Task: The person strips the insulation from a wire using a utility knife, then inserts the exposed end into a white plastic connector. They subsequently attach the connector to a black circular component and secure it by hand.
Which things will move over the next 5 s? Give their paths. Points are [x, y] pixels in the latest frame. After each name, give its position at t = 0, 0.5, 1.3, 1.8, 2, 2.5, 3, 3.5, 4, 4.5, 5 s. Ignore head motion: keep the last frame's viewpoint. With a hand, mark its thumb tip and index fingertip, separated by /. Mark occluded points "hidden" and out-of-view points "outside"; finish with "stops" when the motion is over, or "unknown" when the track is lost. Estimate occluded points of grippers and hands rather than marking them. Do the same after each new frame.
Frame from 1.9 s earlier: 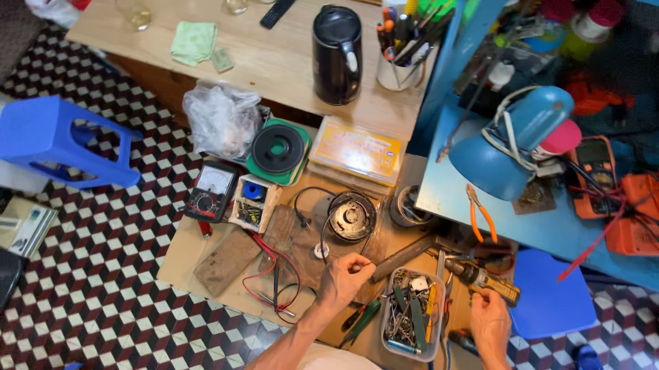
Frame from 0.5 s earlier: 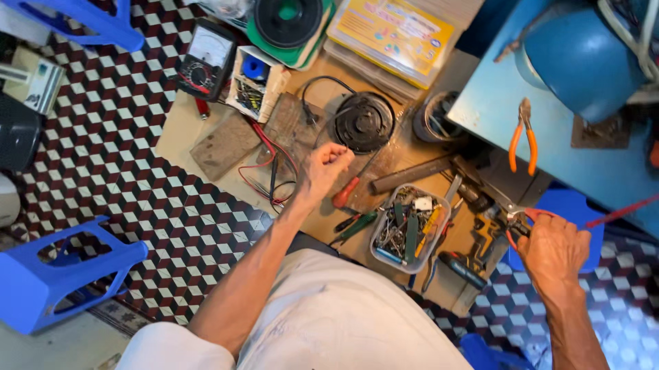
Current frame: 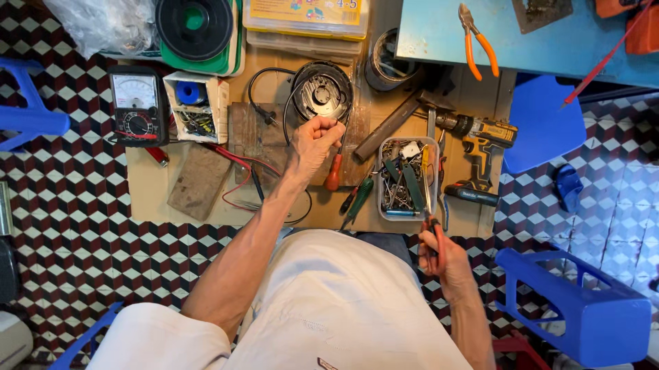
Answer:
red-handled scissors: [433, 226] [447, 233] [476, 161] stops
yellow-handled pliers: [425, 164] [425, 164] [425, 164] hidden hidden hidden [377, 176] [360, 168] [406, 131] stops
thin black wire: [340, 120] [335, 140] [333, 149] [340, 140] [344, 137] [354, 142] [359, 132] [354, 126] [375, 96] stops
left hand: [340, 130]/[339, 130] [332, 145]/[331, 146] [332, 151]/[329, 154] [342, 146]/[339, 149] [346, 143]/[343, 146] [355, 149]/[353, 151] [355, 132]/[361, 134] [355, 131]/[354, 131] [374, 101]/[372, 101] [376, 98]/[375, 96] [377, 100]/[378, 100]
right hand: [427, 236]/[421, 240] [440, 236]/[428, 241] [461, 184]/[487, 168] [417, 160]/[417, 152] [415, 155]/[416, 147] [446, 167]/[453, 173] [393, 198]/[390, 192] [336, 176]/[331, 167] [404, 151]/[413, 119] [409, 152]/[415, 109] [412, 152]/[415, 109]

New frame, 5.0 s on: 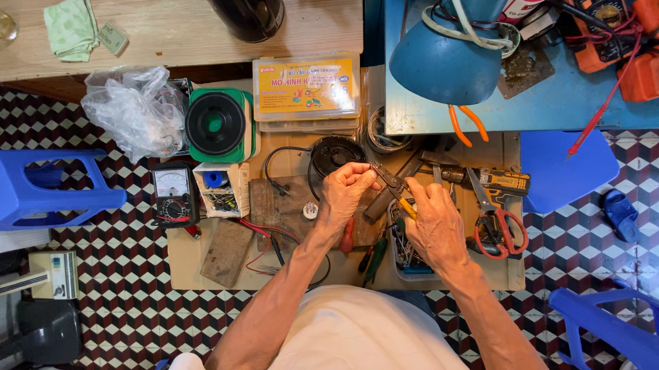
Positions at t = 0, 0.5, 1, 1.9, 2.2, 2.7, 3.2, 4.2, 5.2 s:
yellow-handled pliers: [402, 198] [404, 201] [405, 203] [391, 208] [404, 194] [413, 232] [417, 233] [425, 236] [425, 236]
dark green-handled tool: [376, 258] [376, 258] [376, 258] [376, 258] [376, 258] [376, 258] [376, 258] [379, 244] [382, 244]
thin black wire: [372, 166] [373, 167] [374, 169] [363, 178] [371, 177] [390, 178] [389, 182] [340, 186] [333, 212]
left hand: [374, 173]/[376, 170] [374, 175]/[377, 173] [375, 176]/[376, 175] [365, 182]/[367, 188] [371, 179]/[371, 192] [387, 180]/[393, 187] [385, 186]/[385, 192] [337, 189]/[341, 189] [332, 217]/[336, 216]
right hand: [413, 217]/[409, 179] [412, 217]/[412, 183] [409, 211]/[409, 194] [396, 215]/[393, 208] [397, 198]/[399, 212] [417, 218]/[431, 200] [401, 182]/[395, 183] [369, 261]/[374, 260] [363, 251]/[383, 250]

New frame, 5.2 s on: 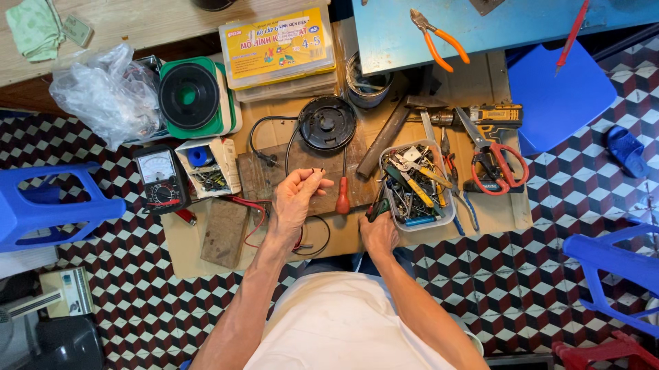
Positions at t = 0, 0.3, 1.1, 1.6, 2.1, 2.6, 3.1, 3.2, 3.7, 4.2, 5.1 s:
green utility knife: [396, 177] [396, 177] [409, 181] [458, 165] [416, 97] [426, 102] [451, 145] [440, 144] [401, 135] [401, 130] [414, 127]
thin black wire: [318, 171] [319, 173] [323, 166] [333, 132] [337, 112] [362, 87] [361, 87] [362, 86] [371, 85] [374, 85] [377, 90]
left hand: [317, 174]/[323, 175] [319, 176]/[325, 178] [320, 171]/[328, 172] [332, 137]/[341, 136] [334, 115]/[342, 116] [358, 91]/[365, 95] [358, 89]/[362, 94] [361, 89]/[363, 95] [367, 90]/[368, 93] [371, 92]/[373, 94] [372, 94]/[376, 100]
right hand: [362, 219]/[383, 217] [368, 220]/[386, 216] [408, 200]/[420, 193] [459, 158]/[454, 147] [413, 118]/[417, 98] [441, 107]/[426, 115] [441, 144]/[433, 121] [426, 129]/[420, 100] [389, 95]/[373, 77] [390, 97]/[372, 84] [403, 93]/[381, 82]

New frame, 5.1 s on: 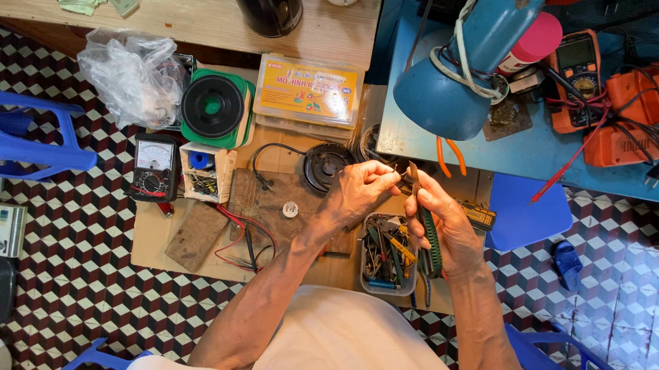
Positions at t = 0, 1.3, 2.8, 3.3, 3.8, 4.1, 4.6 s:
thin black wire: [399, 173] [401, 179] [402, 184] [402, 185] [405, 189] [402, 182] [400, 183]

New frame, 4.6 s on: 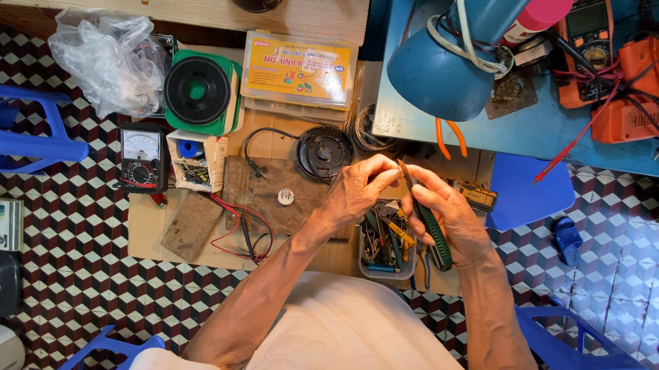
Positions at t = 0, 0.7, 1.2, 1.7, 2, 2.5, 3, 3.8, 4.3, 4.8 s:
green utility knife: [426, 219] [426, 217] [429, 215] [434, 207] [429, 206] [431, 200] [433, 202] [431, 206] [430, 206] [429, 212]
thin black wire: [399, 169] [400, 169] [402, 165] [404, 162] [403, 167] [399, 178] [405, 155] [408, 161] [406, 162] [408, 166]
left hand: [396, 172]/[396, 172] [397, 172]/[395, 172] [399, 167]/[396, 166] [396, 166]/[398, 162] [394, 170]/[396, 166] [388, 150]/[402, 178] [399, 156]/[401, 160] [404, 164]/[405, 166] stops
right hand: [422, 186]/[405, 168] [422, 183]/[404, 168] [421, 181]/[404, 162] [425, 172]/[412, 163] [411, 169]/[406, 173] [425, 165]/[418, 169] [435, 159]/[412, 150] [431, 170]/[409, 162] [427, 171]/[406, 161] [422, 176]/[409, 164]

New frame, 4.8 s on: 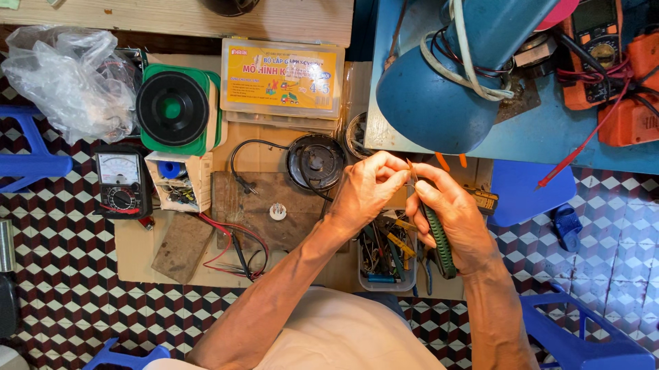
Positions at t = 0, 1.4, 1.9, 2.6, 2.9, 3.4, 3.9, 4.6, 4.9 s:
green utility knife: [432, 223] [437, 222] [439, 221] [439, 218] [424, 203] [417, 176] [415, 169] stops
thin black wire: [409, 171] [412, 170] [413, 170] [408, 164] [391, 161] [393, 148] stops
left hand: [406, 173]/[404, 168] [409, 172]/[409, 168] [408, 172]/[409, 168] [402, 168]/[403, 166] [384, 156]/[382, 155] [388, 146]/[382, 146] [391, 144]/[384, 146] [389, 143]/[371, 138] [391, 142]/[379, 141]
right hand: [425, 184]/[410, 169] [437, 184]/[416, 168] [438, 182]/[415, 170] [438, 179]/[418, 163] [420, 175]/[413, 168] [411, 160]/[411, 153] stops

